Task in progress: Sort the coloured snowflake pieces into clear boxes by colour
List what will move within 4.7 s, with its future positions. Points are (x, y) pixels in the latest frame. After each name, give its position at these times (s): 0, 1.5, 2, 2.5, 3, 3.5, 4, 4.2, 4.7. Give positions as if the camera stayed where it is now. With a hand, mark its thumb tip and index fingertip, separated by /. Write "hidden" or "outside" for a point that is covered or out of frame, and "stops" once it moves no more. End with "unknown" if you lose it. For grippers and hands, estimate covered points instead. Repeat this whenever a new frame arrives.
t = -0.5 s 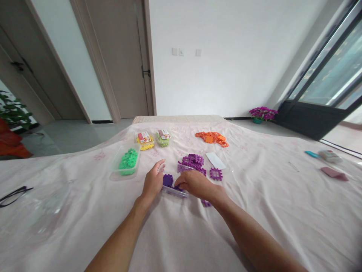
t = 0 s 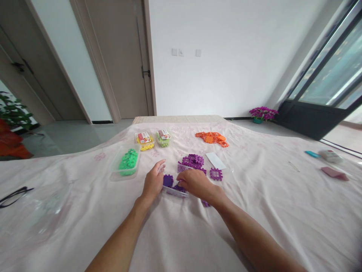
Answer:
clear plastic box for purple pieces: (175, 186) (175, 183) (185, 185) (183, 183) (181, 181) (173, 179) stops
purple open square frame piece: (206, 203) (208, 196) (201, 169) (180, 184) (168, 180) stops
purple square lattice piece: (216, 174) (216, 174) (216, 174) (216, 174) (216, 174) (217, 178) (196, 164) (183, 170) (182, 179)
left hand: (163, 173)/(165, 160) (161, 170)/(161, 159) (170, 169)/(168, 162) unknown
right hand: (182, 182)/(179, 181) (211, 188)/(206, 188) (206, 166)/(203, 164) (186, 177)/(182, 177) (203, 159)/(197, 156) (217, 177)/(214, 171) (199, 160)/(200, 160) (189, 169)/(188, 169) (195, 163)/(192, 163)

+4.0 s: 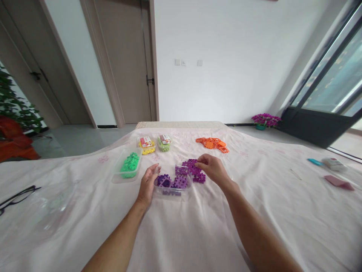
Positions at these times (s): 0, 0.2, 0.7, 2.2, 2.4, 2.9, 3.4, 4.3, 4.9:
purple open square frame piece: (164, 181) (164, 181) (164, 181) (169, 183) (169, 183) (168, 182) (168, 179) (155, 181) (155, 181)
purple square lattice piece: (194, 168) (182, 174) (180, 183) hidden hidden hidden hidden hidden hidden
purple snowflake piece: hidden hidden hidden hidden hidden hidden (197, 177) (200, 173) (179, 173)
left hand: (159, 171)/(158, 165) (159, 172)/(158, 165) (158, 173)/(158, 166) (168, 181)/(167, 177) (171, 181)/(168, 176) (167, 177)/(171, 173) (167, 179)/(168, 168) (157, 168)/(157, 163) (159, 169)/(159, 165)
right hand: (197, 164)/(198, 164) (187, 173)/(186, 173) (194, 168)/(190, 167) (196, 168)/(193, 169) (196, 168)/(193, 168) (196, 168)/(193, 169) (202, 166)/(199, 165) (201, 169)/(199, 165) (185, 170)/(181, 168)

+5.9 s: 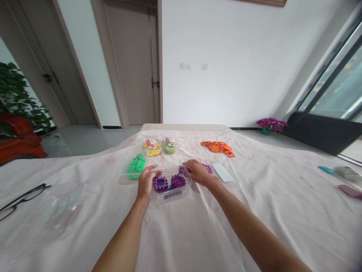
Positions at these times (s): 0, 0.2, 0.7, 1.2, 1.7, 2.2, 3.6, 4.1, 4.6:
clear plastic box for purple pieces: (171, 184) (171, 185) (175, 186) (173, 187) (174, 188) (174, 187) (179, 190) (178, 190) (180, 187)
purple snowflake piece: hidden (184, 169) (183, 166) (178, 186) (177, 186) (181, 183) hidden hidden hidden
left hand: (156, 172)/(156, 166) (157, 172)/(157, 167) (161, 172)/(161, 169) (161, 173)/(162, 169) (161, 174)/(163, 170) (161, 173)/(163, 169) (167, 174)/(169, 172) (167, 175)/(169, 172) (165, 174)/(166, 171)
right hand: (187, 172)/(184, 171) (185, 172)/(185, 174) (190, 165)/(186, 162) (183, 183)/(178, 186) (182, 187)/(174, 193) (187, 176)/(180, 176) (180, 179)/(175, 174) (180, 181)/(174, 183) (204, 175)/(207, 174)

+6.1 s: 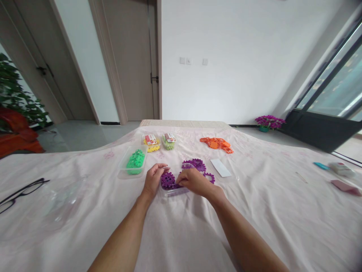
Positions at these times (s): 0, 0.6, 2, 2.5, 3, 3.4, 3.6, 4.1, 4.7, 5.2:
purple ring piece: (208, 178) (208, 178) (184, 178) (181, 178) hidden hidden hidden hidden hidden hidden
purple snowflake piece: hidden hidden hidden (200, 165) (197, 164) (196, 166) (196, 166) (198, 165) (170, 179) (165, 182)
left hand: (164, 169)/(166, 166) (163, 168)/(164, 165) (164, 169)/(165, 167) (161, 167)/(162, 166) (163, 168)/(164, 167) (163, 169)/(164, 167) (164, 168)/(164, 167) (163, 168)/(164, 167) (165, 166)/(167, 165) (169, 175)/(170, 166)
right hand: (183, 182)/(176, 186) (203, 168)/(199, 168) (188, 178)/(187, 179) (204, 163)/(201, 158) (195, 167)/(192, 163) (195, 170)/(193, 160) (192, 171)/(190, 163) (196, 169)/(197, 157) (172, 181)/(167, 167) (181, 176)/(175, 173)

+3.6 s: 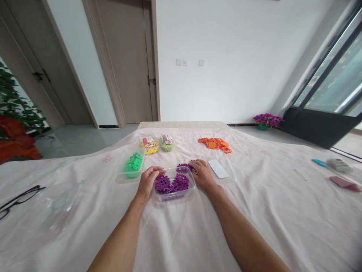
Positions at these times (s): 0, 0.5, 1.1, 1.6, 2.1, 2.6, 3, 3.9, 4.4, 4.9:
purple snowflake piece: (193, 168) (195, 166) (163, 183) (157, 186) stops
left hand: (161, 171)/(162, 170) (160, 171)/(162, 170) (162, 168)/(165, 167) (166, 177)/(167, 169) (164, 180)/(167, 170) (161, 176)/(164, 170) (157, 175)/(160, 170) stops
right hand: (190, 172)/(188, 165) (194, 170)/(195, 158) (169, 184)/(164, 170) (179, 178)/(172, 175) (187, 181)/(182, 185) (189, 165)/(185, 165) (183, 172)/(181, 165) (185, 179)/(179, 173) (186, 169)/(181, 168) (186, 174)/(184, 171)

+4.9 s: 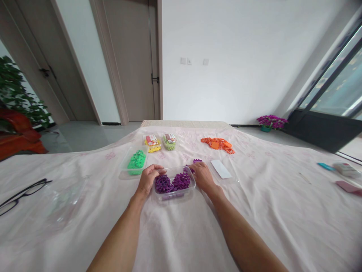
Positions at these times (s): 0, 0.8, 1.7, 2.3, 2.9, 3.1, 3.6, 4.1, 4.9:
purple round perforated piece: (189, 169) (172, 178) (167, 187) stops
purple lattice snowflake piece: hidden (199, 165) (199, 165) (197, 167) (187, 167) (186, 178) (185, 181) stops
left hand: (161, 173)/(163, 169) (166, 168)/(168, 169) (169, 174)/(170, 169) (170, 181)/(172, 170) stops
right hand: (189, 173)/(187, 170) (177, 182)/(170, 168) (201, 163)/(198, 158) (199, 171)/(199, 170) (190, 175)/(186, 163) (189, 181)/(183, 172) (185, 182)/(182, 184) (174, 182)/(178, 182) (201, 173)/(200, 165)

